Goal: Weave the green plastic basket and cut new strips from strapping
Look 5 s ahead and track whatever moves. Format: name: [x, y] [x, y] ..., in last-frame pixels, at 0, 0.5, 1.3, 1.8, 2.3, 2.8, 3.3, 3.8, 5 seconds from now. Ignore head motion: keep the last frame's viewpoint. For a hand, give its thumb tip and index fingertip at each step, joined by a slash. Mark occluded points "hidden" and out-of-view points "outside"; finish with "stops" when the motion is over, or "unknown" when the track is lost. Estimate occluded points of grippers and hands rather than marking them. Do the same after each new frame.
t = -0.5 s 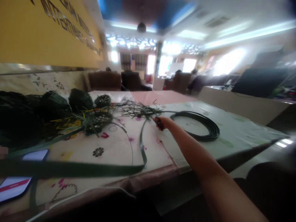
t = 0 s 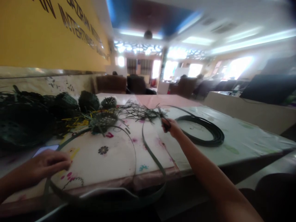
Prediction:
black-handled scissors: [164, 121] [162, 129] [162, 126] [164, 124] [164, 124] [163, 126] [165, 131] stops
long green strapping strip: hidden [158, 161] [166, 150] [163, 147] [162, 147] [162, 149] [154, 147] [170, 162] [127, 176]
right hand: [161, 118]/[164, 122] [157, 125]/[161, 129] [159, 123]/[160, 126] [163, 122]/[164, 125] [162, 124]/[164, 127] [163, 129]/[163, 126] [147, 135]/[146, 133] [163, 131]/[166, 136] [127, 125]/[130, 121]

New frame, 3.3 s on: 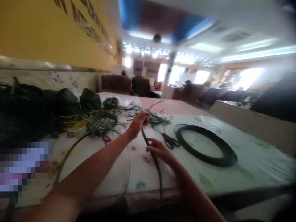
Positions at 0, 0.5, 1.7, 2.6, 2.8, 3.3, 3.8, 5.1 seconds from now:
long green strapping strip: [155, 159] [172, 179] [121, 192] [132, 184] [133, 184] [134, 180] [137, 175] [139, 171]
left hand: [146, 112]/[148, 117] [98, 126]/[102, 120] [54, 144]/[62, 140] [71, 166]/[74, 157] [75, 162]/[78, 154] [66, 148]/[67, 149] [51, 121]/[49, 113] [12, 147]/[9, 141]
right hand: [147, 145]/[147, 142] [166, 143]/[169, 148] [127, 132]/[131, 127] [133, 135]/[136, 131] [132, 134]/[135, 131] [133, 134]/[135, 131] [131, 134]/[134, 130] [128, 134]/[131, 135]

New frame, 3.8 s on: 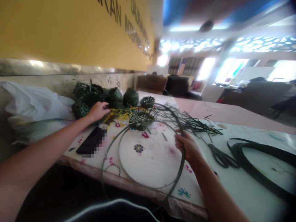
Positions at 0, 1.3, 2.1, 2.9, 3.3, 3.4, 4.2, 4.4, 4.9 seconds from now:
long green strapping strip: [177, 179] [178, 175] [175, 179] [173, 221] [249, 161] [247, 176] [251, 168] [259, 177] [246, 152]
left hand: [110, 111]/[108, 105] [92, 125]/[90, 121] [129, 123]/[128, 126] [130, 132]/[131, 133] [147, 140]/[150, 139] [148, 140]/[149, 140] [119, 125]/[119, 126] [144, 143]/[144, 146] [155, 144]/[152, 150]
right hand: [175, 135]/[178, 131] [172, 134]/[173, 135] [171, 133]/[170, 133] [212, 138]/[209, 134] [260, 181]/[250, 172] [253, 184]/[243, 175] [262, 190]/[251, 181] [266, 193]/[259, 187] [257, 182]/[258, 185]

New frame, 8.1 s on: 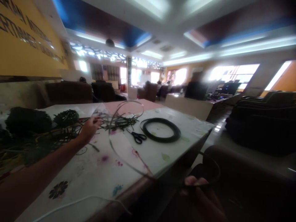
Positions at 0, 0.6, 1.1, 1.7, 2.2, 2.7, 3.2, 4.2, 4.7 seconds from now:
black-handled scissors: [137, 136] [137, 136] [137, 136] [137, 136] [139, 142] [142, 151] outside outside outside
long green strapping strip: hidden [104, 162] [101, 158] [93, 152] [92, 151] [90, 151] [90, 153] [95, 155] [95, 155]
left hand: [102, 120]/[102, 118] [102, 153]/[102, 156] [107, 156]/[111, 156] [103, 154]/[104, 160] [104, 155]/[102, 160] [100, 153]/[99, 159] [98, 155]/[99, 160] [103, 158]/[103, 163] [103, 159]/[103, 163]

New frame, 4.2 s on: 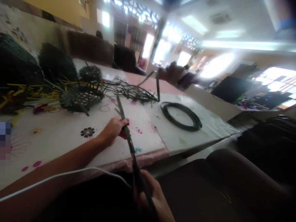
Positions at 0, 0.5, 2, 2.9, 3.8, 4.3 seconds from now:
left hand: [129, 120]/[128, 124] [129, 120]/[129, 124] [131, 120]/[129, 124] [130, 120]/[128, 125] [130, 118]/[129, 125] [134, 123]/[133, 130]
right hand: [140, 195]/[132, 174] [138, 194]/[133, 173] [144, 188]/[137, 175] [142, 189]/[137, 172] [141, 190]/[137, 176] [142, 188]/[139, 172]

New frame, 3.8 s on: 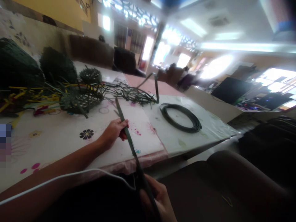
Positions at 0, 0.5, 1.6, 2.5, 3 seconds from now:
long green strapping strip: [121, 115] [124, 116] [127, 117] stops
left hand: [129, 120]/[128, 127] [133, 125]/[131, 132] [134, 125]/[129, 131] [135, 128]/[132, 133] [136, 129]/[133, 135]

